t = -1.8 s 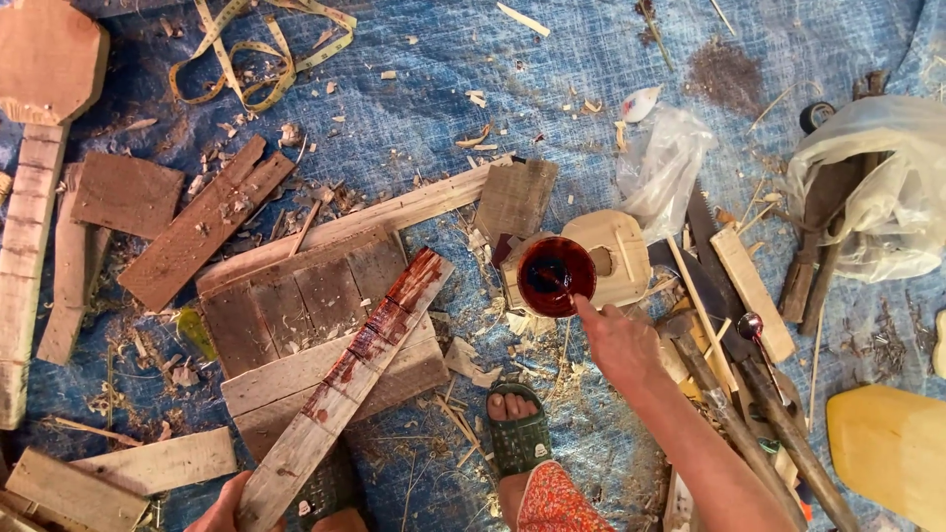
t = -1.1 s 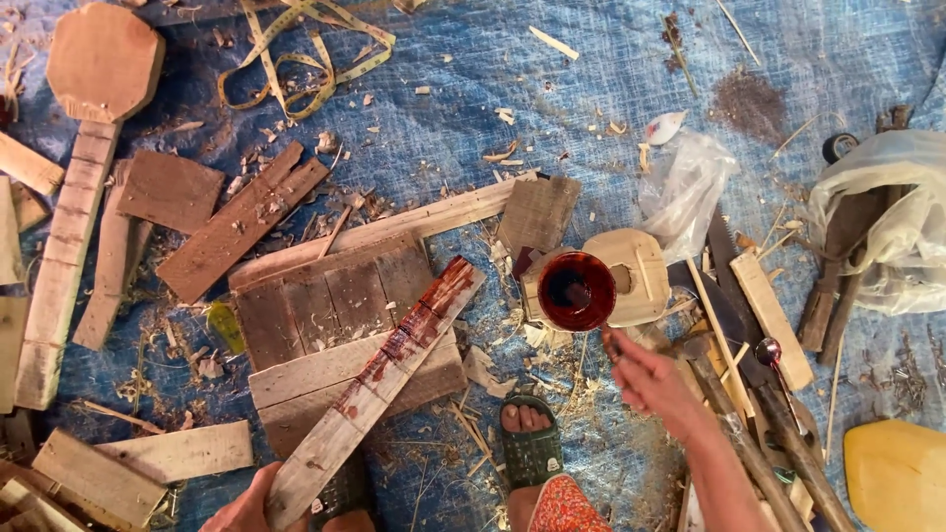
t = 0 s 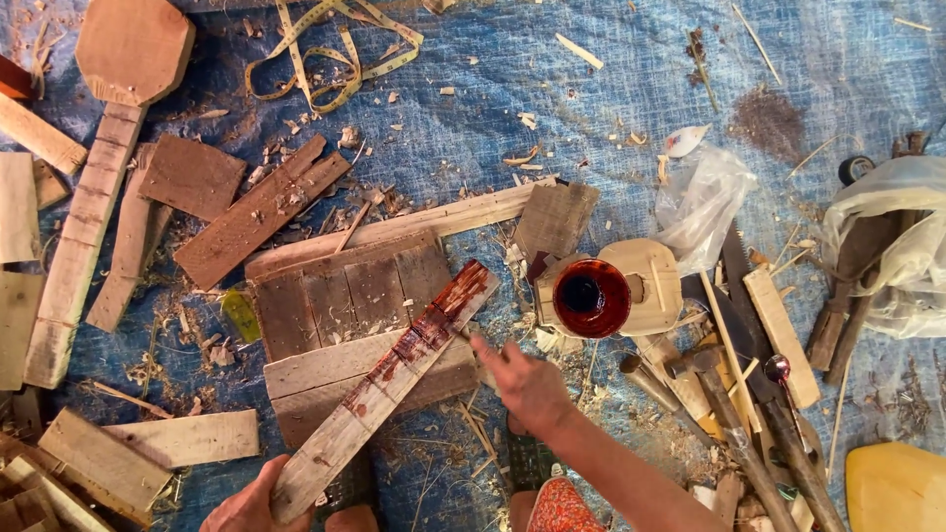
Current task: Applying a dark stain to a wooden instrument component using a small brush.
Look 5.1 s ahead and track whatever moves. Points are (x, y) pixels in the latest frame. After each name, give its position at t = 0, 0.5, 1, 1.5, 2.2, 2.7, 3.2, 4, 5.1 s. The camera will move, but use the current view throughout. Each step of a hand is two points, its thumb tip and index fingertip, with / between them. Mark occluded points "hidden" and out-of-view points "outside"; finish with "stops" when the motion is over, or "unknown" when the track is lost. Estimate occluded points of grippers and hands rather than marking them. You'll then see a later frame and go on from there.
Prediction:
small stain brush: (460, 331) (498, 287) (468, 312) (492, 299) (499, 291) (479, 342) (469, 357) (433, 369) (476, 336)
left hand: (308, 515)/(291, 456) (302, 516)/(285, 458) (300, 511)/(283, 458) (301, 514)/(286, 456) (301, 519)/(284, 457) (300, 517)/(285, 458) (296, 522)/(284, 463) (281, 508)/(263, 454) (270, 516)/(255, 458)
right hand: (510, 349)/(475, 324) (528, 326)/(503, 291) (520, 336)/(490, 302) (520, 342)/(496, 303) (526, 335)/(506, 294) (515, 371)/(505, 332) (497, 400)/(485, 357) (486, 377)/(461, 349) (518, 369)/(498, 340)

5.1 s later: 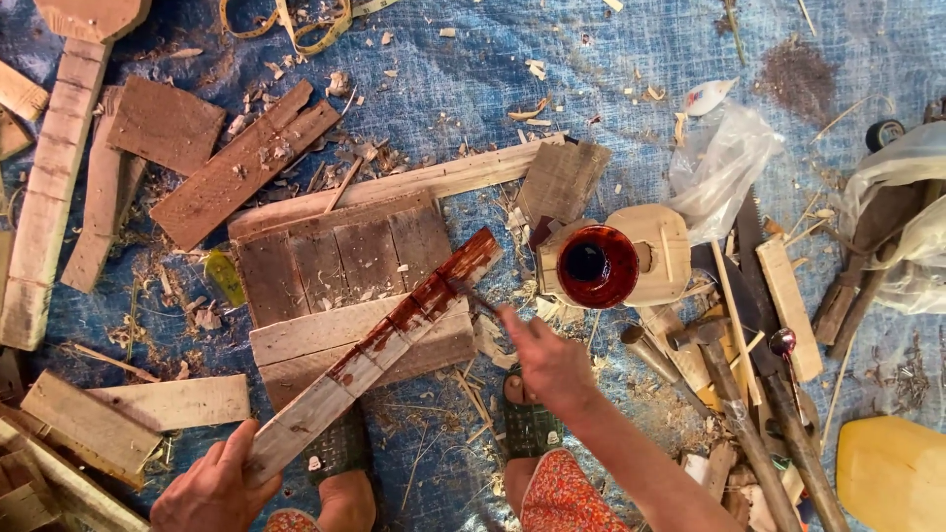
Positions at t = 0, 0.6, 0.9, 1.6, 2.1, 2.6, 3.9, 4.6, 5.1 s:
small stain brush: (477, 299) (470, 287) (445, 317) (477, 330) (479, 345) (507, 269) (478, 306) (462, 320) (462, 330)
left hand: (267, 473)/(249, 418) (276, 479)/(259, 425) (284, 482)/(269, 419) (289, 477)/(272, 420) (287, 478)/(269, 419) (287, 483)/(269, 424) (295, 483)/(278, 422) (299, 485)/(279, 424) (301, 488)/(281, 427)
right hand: (521, 334)/(501, 303) (502, 320)/(491, 288) (505, 352)/(467, 313) (519, 369)/(495, 329) (517, 374)/(499, 340) (533, 320)/(518, 284) (512, 346)/(493, 308) (503, 366)/(470, 330) (509, 374)/(484, 324)

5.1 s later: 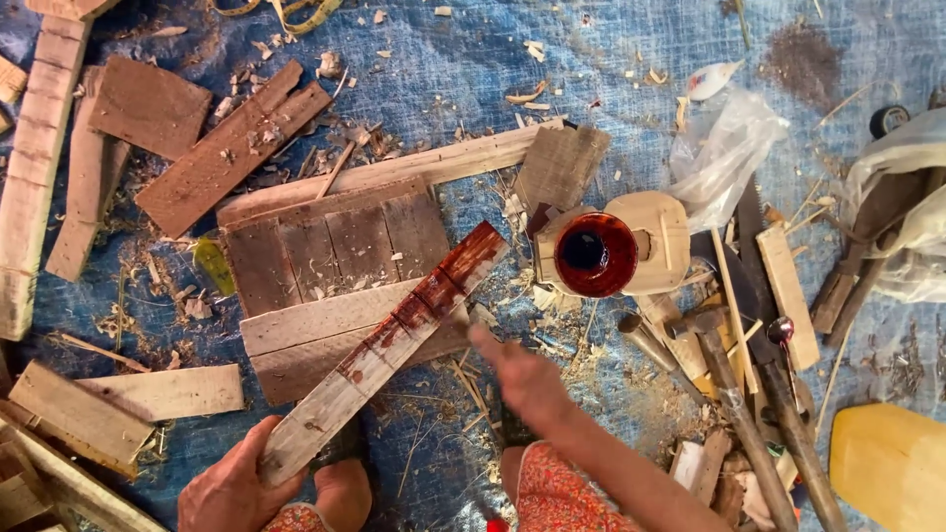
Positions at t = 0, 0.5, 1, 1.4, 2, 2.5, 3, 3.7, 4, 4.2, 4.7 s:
partly stained wooden fretboard: (383, 353) (377, 352) (374, 350) (338, 334) (362, 345) (377, 350) stops
small stain brush: (461, 324) (500, 245) (522, 257) (580, 266) (616, 265) (628, 278) (514, 266) (495, 271) (484, 282) (483, 281) (513, 259)
left hand: (298, 482)/(277, 421) (297, 479)/(277, 415) (253, 452)/(238, 420) (261, 476)/(244, 422) (288, 475)/(255, 409) (296, 472)/(276, 408) stops
right hand: (508, 367)/(484, 317) (519, 297)/(509, 253) (548, 309)/(543, 267) (581, 327)/(587, 286) (636, 307)/(628, 269) (637, 314)/(638, 277) (542, 304)/(536, 271) (525, 298)/(507, 265) (530, 308)/(507, 269) (528, 313)/(508, 273) (534, 306)/(530, 265)

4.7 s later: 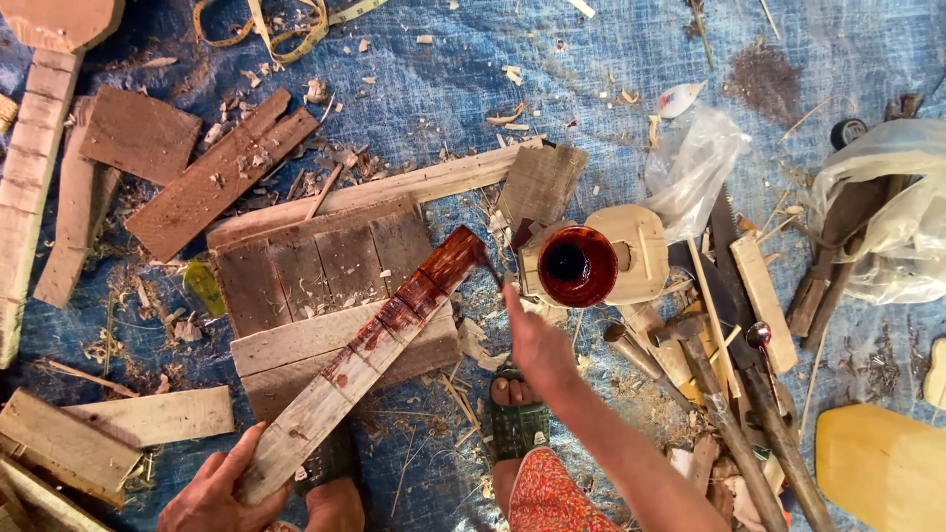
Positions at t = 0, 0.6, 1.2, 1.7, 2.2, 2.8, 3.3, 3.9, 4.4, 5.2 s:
small stain brush: (494, 272) (498, 261) (487, 285) (495, 293) (502, 265) (507, 276) (455, 291) (445, 306) (496, 256) (447, 289)
left hand: (283, 491)/(259, 424) (280, 493)/(255, 425) (280, 495)/(258, 427) (273, 492)/(252, 426) (268, 483)/(246, 424) (265, 484)/(244, 426) (265, 485)/(246, 427) (267, 491)/(248, 428) (270, 488)/(247, 424) (271, 497)/(249, 430)
right hand: (516, 317)/(510, 278) (521, 313)/(513, 273) (502, 337)/(501, 298) (513, 327)/(514, 296) (513, 314)/(515, 273) (514, 323)/(517, 283) (500, 321)/(485, 275) (486, 339)/(473, 294) (511, 313)/(504, 266) (494, 334)/(469, 282)

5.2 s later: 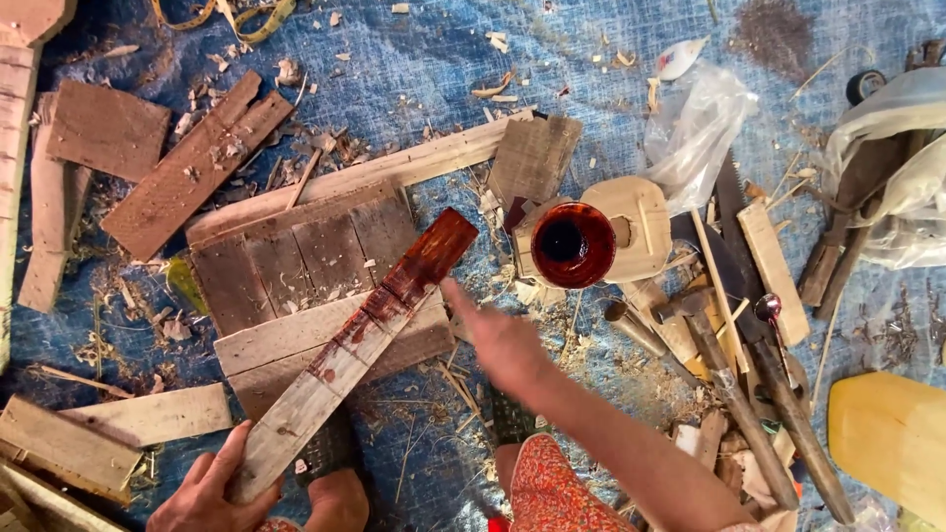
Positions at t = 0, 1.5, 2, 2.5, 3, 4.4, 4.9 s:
partly stained wooden fretboard: (353, 356) (359, 351) (370, 352) (375, 361) (370, 351) (376, 347) (380, 347)
small stain brush: (436, 275) (457, 296) (470, 278) (472, 294) (593, 257) (472, 316) (476, 277)
left hand: (271, 489)/(245, 424) (284, 486)/(255, 417) (294, 498)/(272, 425) (295, 503)/(284, 427) (296, 481)/(266, 412) stops
right hand: (487, 319)/(458, 267) (497, 352)/(467, 302) (493, 323)/(482, 283) (497, 339)/(474, 302) (610, 298)/(610, 261) (522, 353)/(497, 319) (510, 325)/(493, 286)

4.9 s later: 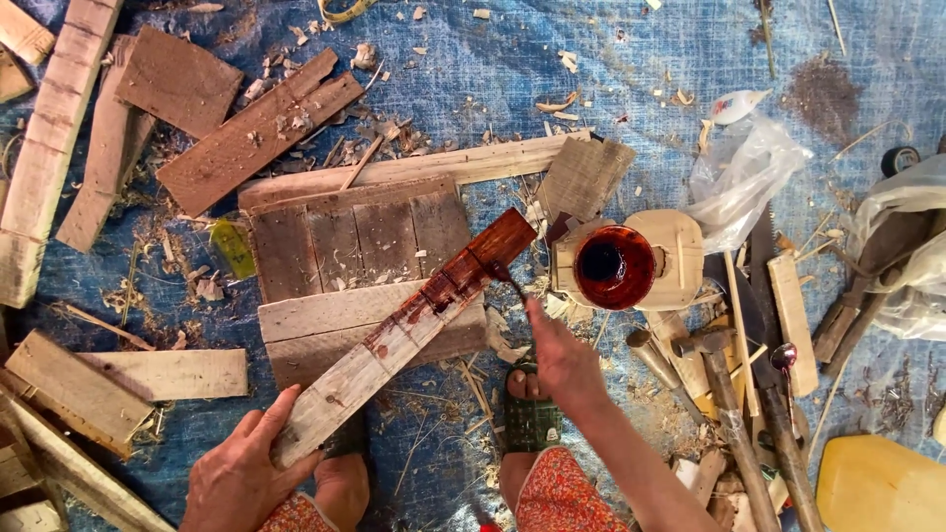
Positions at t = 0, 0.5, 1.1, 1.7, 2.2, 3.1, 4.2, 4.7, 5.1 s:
small stain brush: (513, 284) (485, 299) (456, 324) (457, 318) (511, 291) (503, 301) (464, 285) (518, 270) (498, 291)
left hand: (313, 459)/(292, 386) (309, 454)/(288, 382) (299, 444)/(284, 379) (301, 453)/(286, 378) (304, 459)/(286, 382) stops
right hand: (537, 335)/(530, 294) (518, 340)/(491, 307) (497, 352)/(470, 321) (507, 359)/(486, 316) (533, 334)/(516, 296) (533, 341)/(517, 300) (512, 336)/(486, 289) (536, 326)/(535, 285) (526, 333)/(501, 294)

